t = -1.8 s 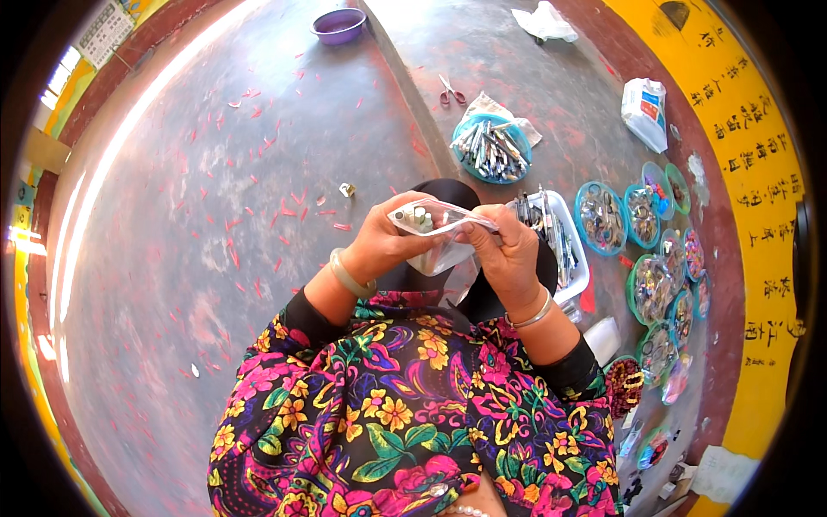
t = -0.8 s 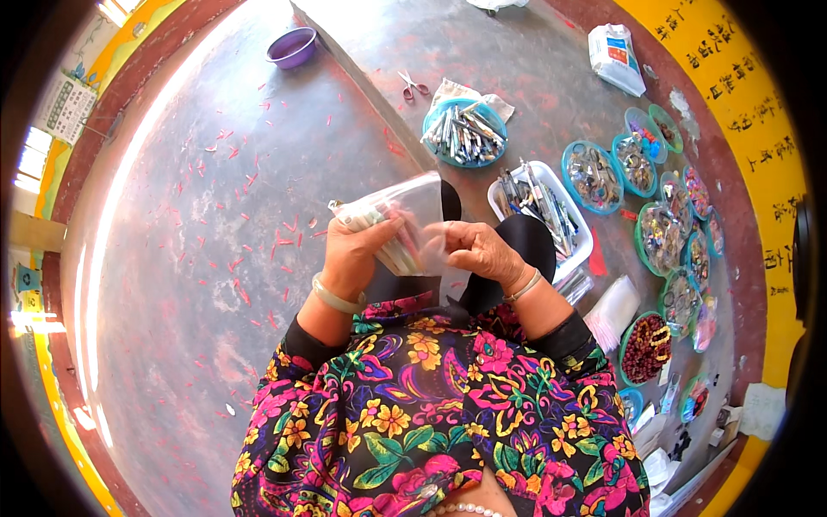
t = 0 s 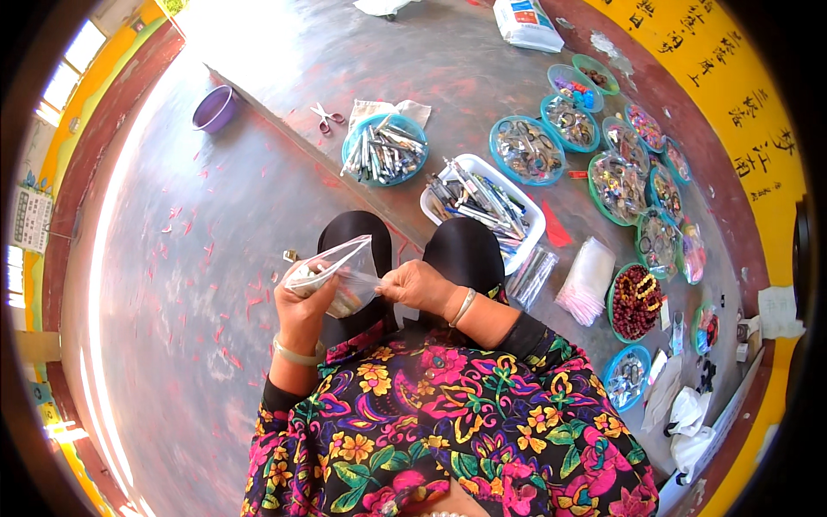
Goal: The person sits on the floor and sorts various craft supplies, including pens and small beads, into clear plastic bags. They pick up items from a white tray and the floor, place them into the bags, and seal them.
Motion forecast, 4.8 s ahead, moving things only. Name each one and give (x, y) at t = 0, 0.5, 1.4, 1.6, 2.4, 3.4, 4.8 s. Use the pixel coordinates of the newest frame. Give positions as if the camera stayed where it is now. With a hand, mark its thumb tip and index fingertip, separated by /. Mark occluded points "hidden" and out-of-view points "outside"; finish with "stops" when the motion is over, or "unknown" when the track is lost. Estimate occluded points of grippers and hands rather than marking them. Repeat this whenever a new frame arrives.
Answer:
clear zip bag of pens: (340, 277) (334, 272) (341, 275) (343, 275) (345, 287) (350, 293) (336, 299)
pink and white pen: hidden hidden (507, 212) (518, 208) (378, 258) (324, 288) hidden
left hand: (334, 277)/(330, 264) (323, 274)/(319, 260) (335, 279)/(331, 260) (340, 281)/(336, 264) (336, 297)/(332, 273) (345, 299)/(341, 274) (337, 302)/(331, 270)
right hand: (379, 291)/(386, 297) (506, 213)/(501, 208) (511, 226)/(508, 220) (519, 226)/(514, 213) (446, 235)/(431, 221) (333, 266)/(327, 262) (342, 282)/(349, 275)

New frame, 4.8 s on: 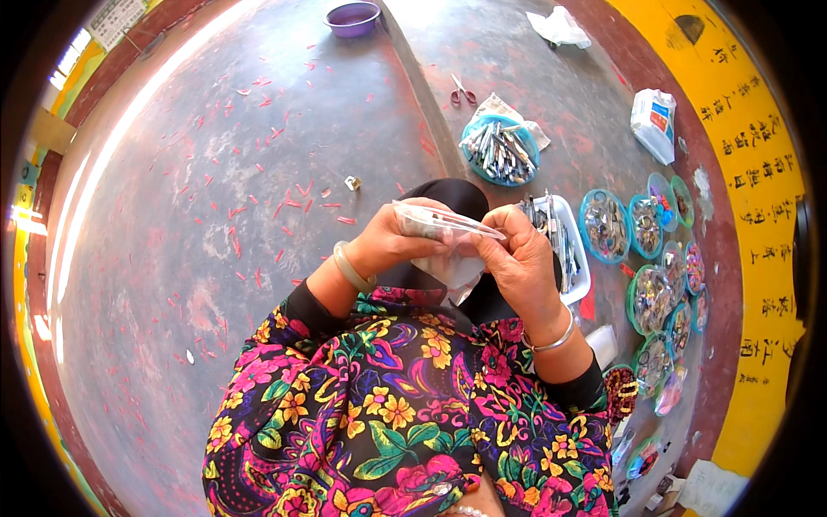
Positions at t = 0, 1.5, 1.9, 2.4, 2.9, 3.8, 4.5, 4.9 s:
clear zip bag of pens: (450, 246) (447, 253) (448, 250) (454, 249) (471, 258) (471, 262) (457, 250) (458, 244)
rainbow-striped pen: hidden hidden hidden (562, 249) (586, 266) (514, 256) hidden hidden
left hand: (443, 249)/(453, 218) (446, 258)/(448, 244) (444, 254)/(448, 240) (450, 254)/(454, 240) (462, 264)/(466, 247) (465, 266)/(470, 247) (460, 256)/(466, 235) (454, 252)/(460, 227)
right hand: (475, 235)/(482, 233) (560, 239)/(563, 235) (550, 248)/(554, 246) (569, 253)/(571, 250) (609, 288)/(620, 275) (551, 265)/(554, 243) (488, 252)/(486, 228) (495, 249)/(499, 239)

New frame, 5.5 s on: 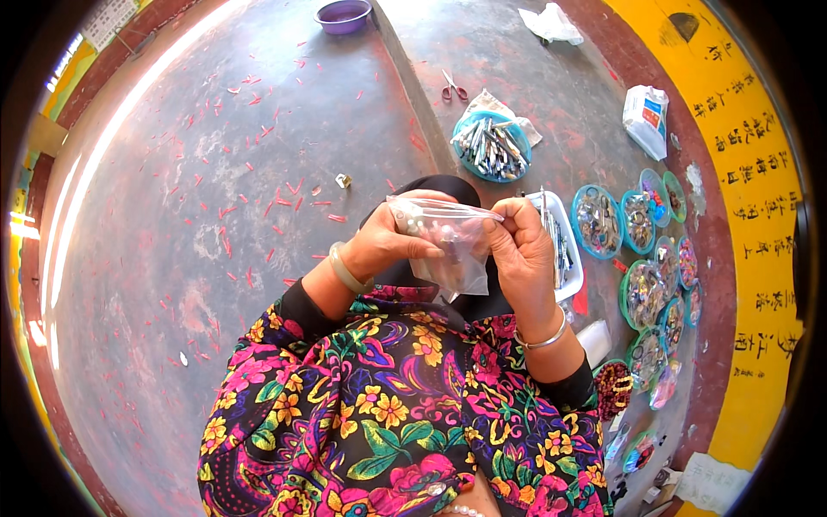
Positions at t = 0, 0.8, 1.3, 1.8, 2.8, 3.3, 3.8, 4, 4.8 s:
clear zip bag of pens: (447, 240) (439, 227) (441, 230) (434, 224) (447, 228) (455, 240) (459, 265) (460, 277) (458, 272)
black pen with white cap: hidden hidden hidden hidden hidden (562, 239) (572, 265) (552, 267) (507, 262)
left hand: (440, 252)/(453, 209) (438, 234)/(441, 205) (438, 239)/(446, 205) (435, 235)/(434, 209) (440, 244)/(445, 220) (447, 257)/(456, 228) (447, 279)/(458, 249) (453, 289)/(466, 261) (452, 282)/(463, 255)
right hand: (485, 219)/(487, 219) (467, 246)/(468, 247) (470, 247)/(470, 248) (465, 248)/(465, 245) (528, 217)/(525, 212) (592, 248)/(594, 240) (632, 283)/(638, 257) (616, 284)/(622, 253) (545, 257)/(551, 231)

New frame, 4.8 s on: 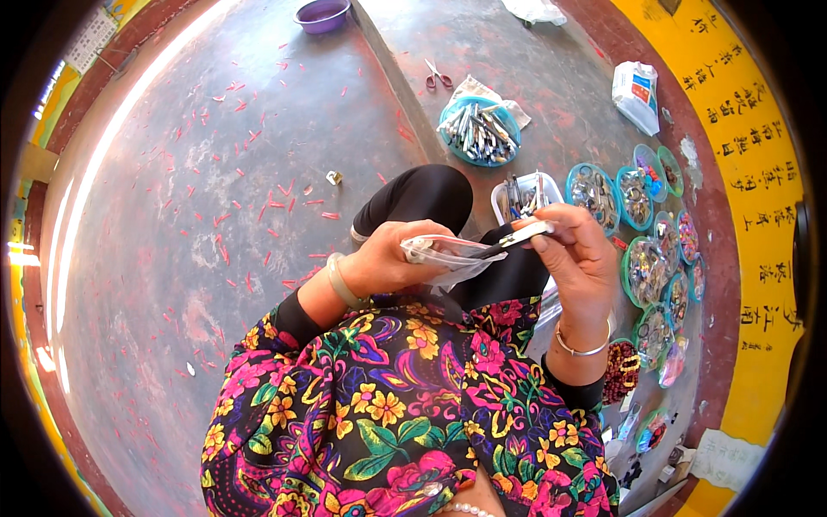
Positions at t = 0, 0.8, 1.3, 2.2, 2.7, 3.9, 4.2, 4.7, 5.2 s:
clear zip bag of pens: (450, 260) (441, 251) (437, 247) (417, 229) (412, 237) (418, 223) (421, 222) (427, 222) (427, 229)
black pen with white cap: (496, 246) (453, 261) (451, 261) hidden hidden hidden hidden hidden hidden
black pen with barcode label: hidden hidden hidden hidden hidden (517, 246) (517, 244) (584, 259) (553, 243)
left hand: (444, 270)/(453, 242) (435, 259)/(445, 229) (429, 253)/(436, 216) (416, 230)/(416, 205) (410, 248)/(418, 212) (412, 231)/(411, 199) (418, 232)/(419, 200) (422, 232)/(428, 198) (425, 237)/(426, 205)
right hand: (535, 238)/(540, 211) (479, 245)/(482, 219) (482, 244)/(482, 242) (445, 273)/(447, 269) (439, 284)/(440, 281) (520, 262)/(524, 256) (518, 259)/(525, 255) (589, 260)/(581, 248) (564, 265)/(566, 251)

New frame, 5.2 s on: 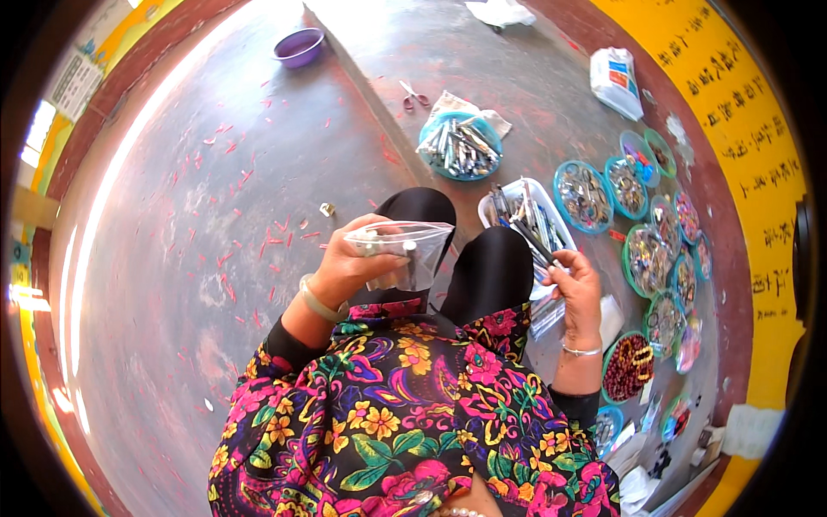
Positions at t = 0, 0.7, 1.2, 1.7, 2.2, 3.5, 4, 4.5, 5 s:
clear zip bag of pens: (403, 253) (416, 274) (412, 273) (417, 273) (404, 262) (403, 268) (395, 270) (401, 269) (404, 266)
black pen with barcode label: (539, 247) (488, 241) (477, 253) (437, 264) hidden hidden hidden hidden hidden
left hand: (402, 261)/(400, 230) (411, 289)/(416, 256) (413, 286)/(417, 254) (411, 280)/(419, 254) (411, 274)/(415, 243) (399, 269)/(403, 251) (388, 277)/(392, 260) (395, 275)/(398, 258) (398, 273)/(401, 255)
right hand: (552, 268)/(553, 253) (537, 237)/(540, 213) (519, 238)/(511, 205) (463, 253)/(455, 232) (439, 260)/(437, 243) (457, 260)/(455, 254) (561, 254)/(558, 252) (523, 262)/(522, 256) (573, 249)/(573, 247)

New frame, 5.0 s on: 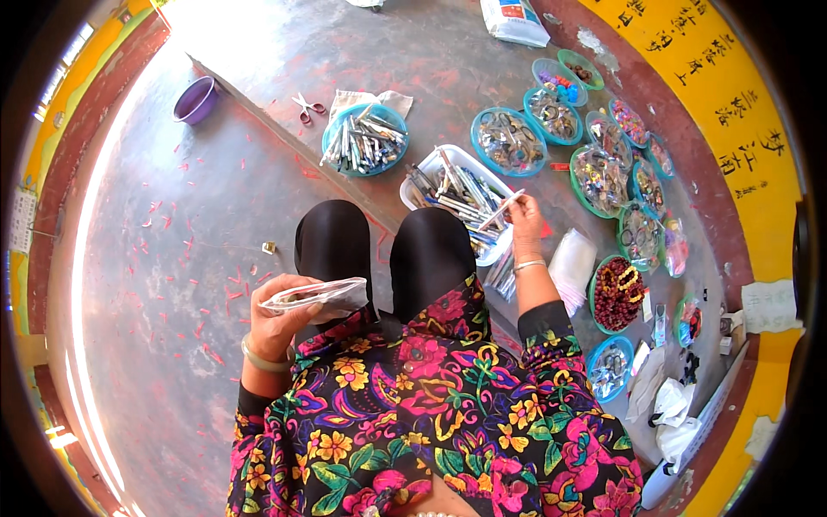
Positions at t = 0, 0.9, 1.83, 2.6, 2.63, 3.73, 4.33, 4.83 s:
pale pink click pen: (501, 209) (433, 293) (371, 269) hidden hidden hidden hidden hidden
left hand: (316, 306)/(313, 288) (315, 301)/(313, 279) (332, 307)/(333, 280) (329, 305)/(328, 278) (328, 305)/(328, 278) (315, 311)/(319, 288) (306, 308)/(305, 291) (309, 305)/(309, 288)
right hand: (511, 200)/(512, 198) (446, 318)/(426, 315) (408, 261)/(407, 211) (344, 286)/(334, 278) (343, 288)/(332, 279) (350, 298)/(340, 295) (503, 205)/(500, 201) (488, 246)/(488, 246)

